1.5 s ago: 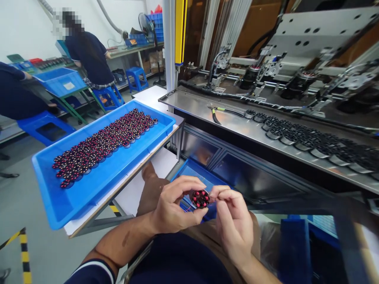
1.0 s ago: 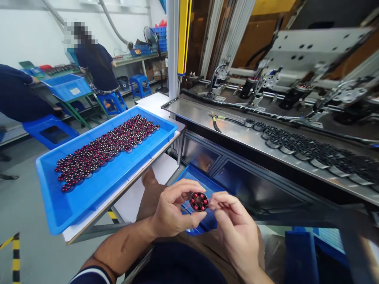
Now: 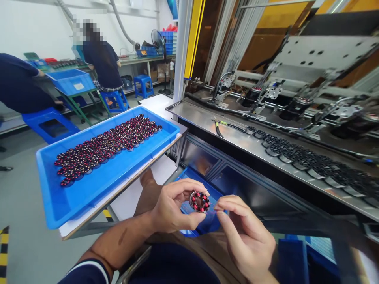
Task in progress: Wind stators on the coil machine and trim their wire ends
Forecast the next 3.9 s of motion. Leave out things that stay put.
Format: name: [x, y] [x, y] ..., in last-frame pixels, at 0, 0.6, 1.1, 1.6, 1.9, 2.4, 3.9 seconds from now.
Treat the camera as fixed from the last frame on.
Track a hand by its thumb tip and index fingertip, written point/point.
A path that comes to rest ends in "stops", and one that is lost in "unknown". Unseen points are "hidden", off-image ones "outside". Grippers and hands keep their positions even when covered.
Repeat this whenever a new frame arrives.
stator wound with red wire: [200, 202] [206, 201] [208, 214] [214, 206] [214, 202] [216, 199] [219, 207]
left hand: [205, 217]/[208, 194] [210, 213]/[212, 191] [218, 236]/[220, 208] [225, 229]/[219, 194] [225, 224]/[213, 189] [210, 209]/[222, 196] [211, 202]/[217, 200]
right hand: [217, 210]/[215, 210] [219, 213]/[219, 216] [212, 230]/[208, 227] [227, 216]/[227, 214] [229, 207]/[224, 212] [233, 208]/[227, 214] [236, 211]/[231, 213]

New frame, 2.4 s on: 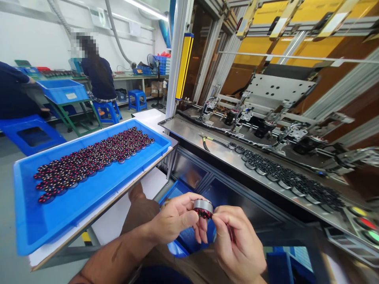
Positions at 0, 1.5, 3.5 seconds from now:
stator wound with red wire: [203, 207] [206, 215] [195, 216]
left hand: [198, 217]/[209, 205] [199, 211]/[205, 209] [186, 240]/[183, 201]

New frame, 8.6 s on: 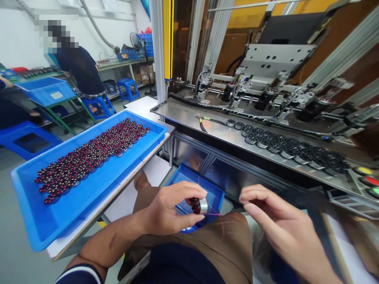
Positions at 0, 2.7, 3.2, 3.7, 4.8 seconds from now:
stator wound with red wire: [199, 205] [124, 187] [118, 180] [139, 169] [175, 186]
green and black wire cutters: [203, 122] hidden hidden [188, 196] [200, 215]
left hand: [206, 217]/[209, 196] [114, 185]/[128, 177] [110, 177]/[123, 171] [137, 163]/[142, 161] [179, 194]/[178, 178]

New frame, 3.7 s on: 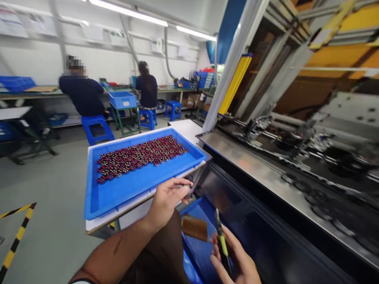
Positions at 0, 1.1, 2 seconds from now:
stator wound with red wire: [189, 189] [222, 227] [219, 231]
green and black wire cutters: [223, 243] [238, 278] [230, 271]
left hand: [192, 184]/[192, 182] [228, 239]/[226, 219] [220, 232]/[224, 225]
right hand: [215, 256]/[216, 225] outside/[226, 257] [226, 281]/[222, 246]

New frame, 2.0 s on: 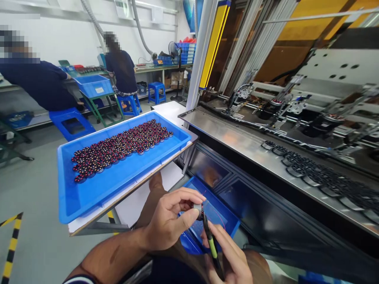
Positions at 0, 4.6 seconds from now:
green and black wire cutters: [211, 243] [216, 129]
left hand: [199, 212]/[202, 204] [136, 157]/[138, 148]
right hand: [210, 250]/[205, 221] [210, 128]/[217, 129]

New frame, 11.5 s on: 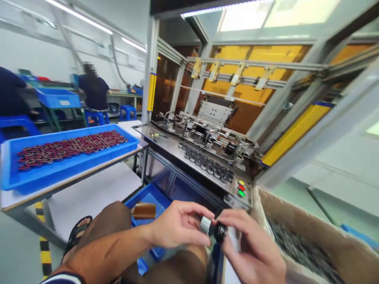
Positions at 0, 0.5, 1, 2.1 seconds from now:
bare silver stator core: [206, 226] [213, 234] [180, 212] [182, 210]
black plastic stator end cap: [220, 233] hidden hidden [187, 213]
left hand: [212, 255]/[214, 221] [219, 272]/[218, 224] [186, 243]/[186, 202] [188, 231]/[187, 202]

